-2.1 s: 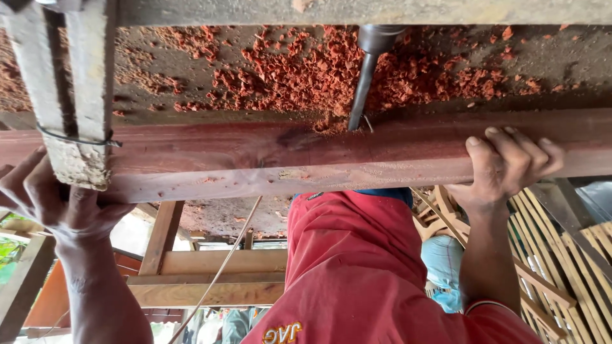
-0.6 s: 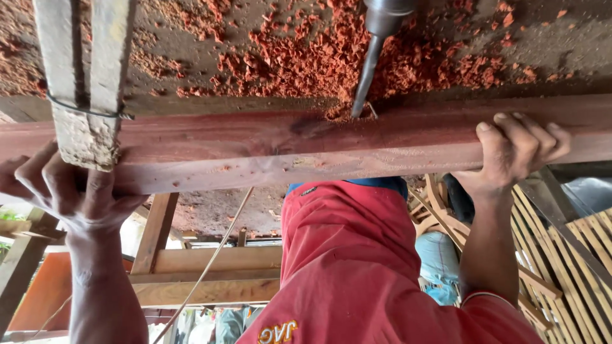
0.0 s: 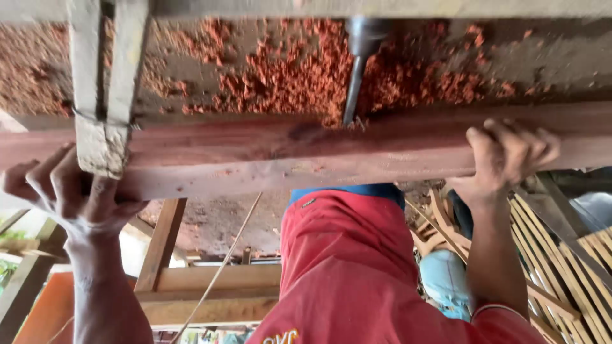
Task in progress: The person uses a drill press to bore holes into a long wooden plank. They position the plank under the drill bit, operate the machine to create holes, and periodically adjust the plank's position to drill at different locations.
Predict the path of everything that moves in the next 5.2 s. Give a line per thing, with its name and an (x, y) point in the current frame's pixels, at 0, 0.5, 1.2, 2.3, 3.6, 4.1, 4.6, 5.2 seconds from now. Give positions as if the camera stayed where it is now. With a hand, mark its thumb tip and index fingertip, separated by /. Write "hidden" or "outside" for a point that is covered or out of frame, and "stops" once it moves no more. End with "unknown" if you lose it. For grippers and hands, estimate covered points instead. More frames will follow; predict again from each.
long reddish wooden plank: (301, 153) (300, 145) (314, 159) (314, 161) (315, 159) (318, 159) (321, 149) (318, 167)
left hand: (119, 177)/(111, 150) (109, 177)/(108, 153) (144, 185)/(151, 165) (146, 177)/(153, 161) (150, 172)/(153, 159) (143, 174)/(150, 158) (130, 164)/(137, 141) (159, 189)/(159, 170)
right hand: (441, 149)/(476, 122) (461, 148)/(471, 124) (474, 152)/(486, 130) (474, 149)/(490, 128) (468, 141)/(494, 124) (486, 139)/(496, 123) (455, 136)/(502, 117) (463, 162)/(482, 142)

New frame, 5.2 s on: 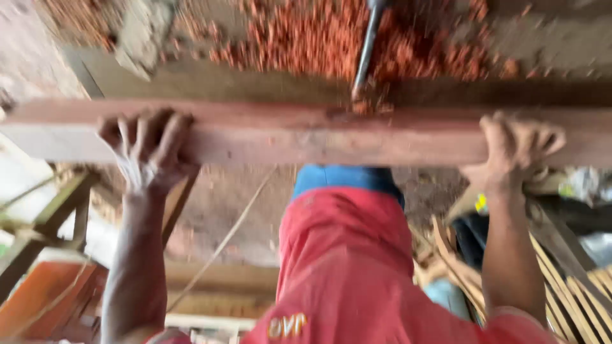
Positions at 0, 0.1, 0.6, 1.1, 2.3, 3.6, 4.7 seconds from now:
long reddish wooden plank: (330, 134) (329, 150) (331, 120) (328, 118) (333, 117) (308, 110) (312, 107)
left hand: (180, 139)/(185, 117) (180, 142)/(183, 118) (181, 124)/(180, 100) (182, 112)/(180, 96) (167, 112)/(184, 89) (137, 98)/(142, 70) (132, 99)/(140, 78)
right hand: (464, 145)/(481, 127) (458, 146)/(477, 130) (451, 151)/(483, 117) (444, 134)/(484, 115) (491, 133)/(494, 110) (436, 126)/(467, 108) (461, 131)/(470, 101)

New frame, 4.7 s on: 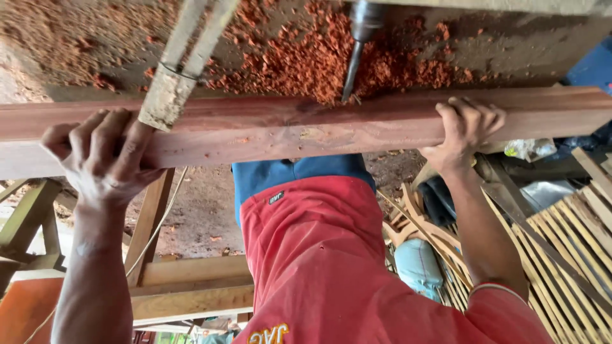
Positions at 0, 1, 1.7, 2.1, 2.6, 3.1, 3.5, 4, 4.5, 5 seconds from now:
long reddish wooden plank: (306, 128) (295, 134) (323, 125) (300, 127) (321, 124) (298, 136) (294, 131) (322, 131) (296, 129) (305, 133)
left hand: (138, 141)/(142, 121) (131, 137)/(132, 116) (166, 131)/(163, 117) (118, 143)/(134, 121) (170, 139)/(169, 109) (137, 142)/(136, 123) (124, 144)/(126, 127) (158, 140)/(159, 121) (128, 145)/(135, 130) (129, 140)/(140, 131)
right hand: (431, 133)/(439, 107) (417, 119)/(434, 106) (449, 122)/(454, 104) (429, 126)/(430, 107) (443, 120)/(460, 103) (408, 129)/(438, 107) (412, 122)/(432, 106) (435, 136)/(454, 102) (434, 118)/(438, 106) (421, 139)/(440, 108)

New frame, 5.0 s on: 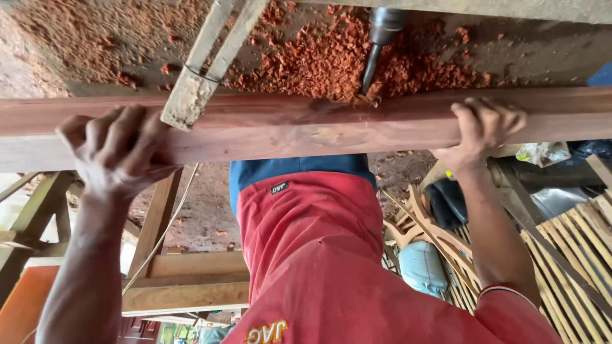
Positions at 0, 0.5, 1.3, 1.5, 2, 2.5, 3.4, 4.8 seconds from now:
long reddish wooden plank: (320, 126) (333, 119) (320, 114) (333, 119) (332, 149) (324, 239) outside (367, 319)
left hand: (145, 129)/(157, 121) (184, 130)/(184, 101) (193, 139)/(164, 103) (203, 131)/(187, 103) (208, 161)/(206, 149) (251, 266)/(225, 221) outside (292, 294)/(305, 298)
right hand: (437, 136)/(459, 104) (433, 126)/(474, 103) (426, 119)/(464, 98) (431, 129)/(478, 98) (449, 149)/(458, 122) (483, 275)/(451, 212) outside outside

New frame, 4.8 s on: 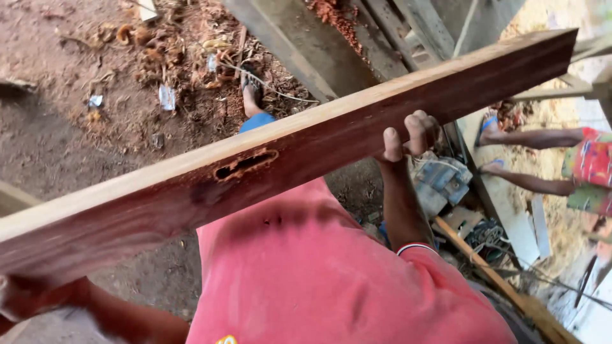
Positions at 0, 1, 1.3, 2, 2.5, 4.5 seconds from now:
long reddish wooden plank: (225, 182) (309, 67) (275, 34) outside outside outside
left hand: (23, 255)/(41, 282) outside outside outside outside outside
right hand: (382, 140)/(391, 131) (366, 142)/(384, 133) (329, 117)/(345, 109) (289, 50)/(300, 17) (325, 57)/(345, 56) (334, 32)/(347, 37)

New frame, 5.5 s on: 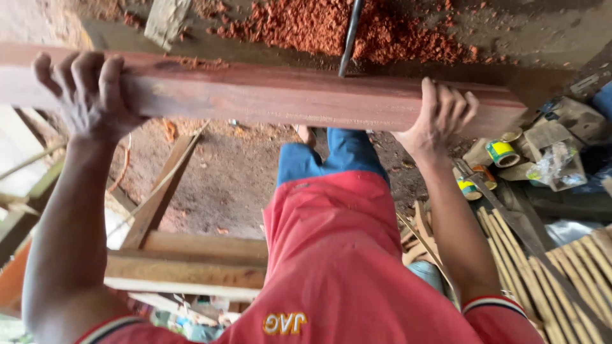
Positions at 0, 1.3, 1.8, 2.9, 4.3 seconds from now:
left hand: (142, 82)/(116, 58) (148, 84)/(116, 61) (128, 78)/(121, 57) (125, 65)/(111, 40) (142, 88)/(126, 64)
right hand: (379, 112)/(429, 81) (373, 127)/(428, 83) (388, 112)/(426, 93) (379, 114)/(429, 87) (387, 117)/(425, 95)

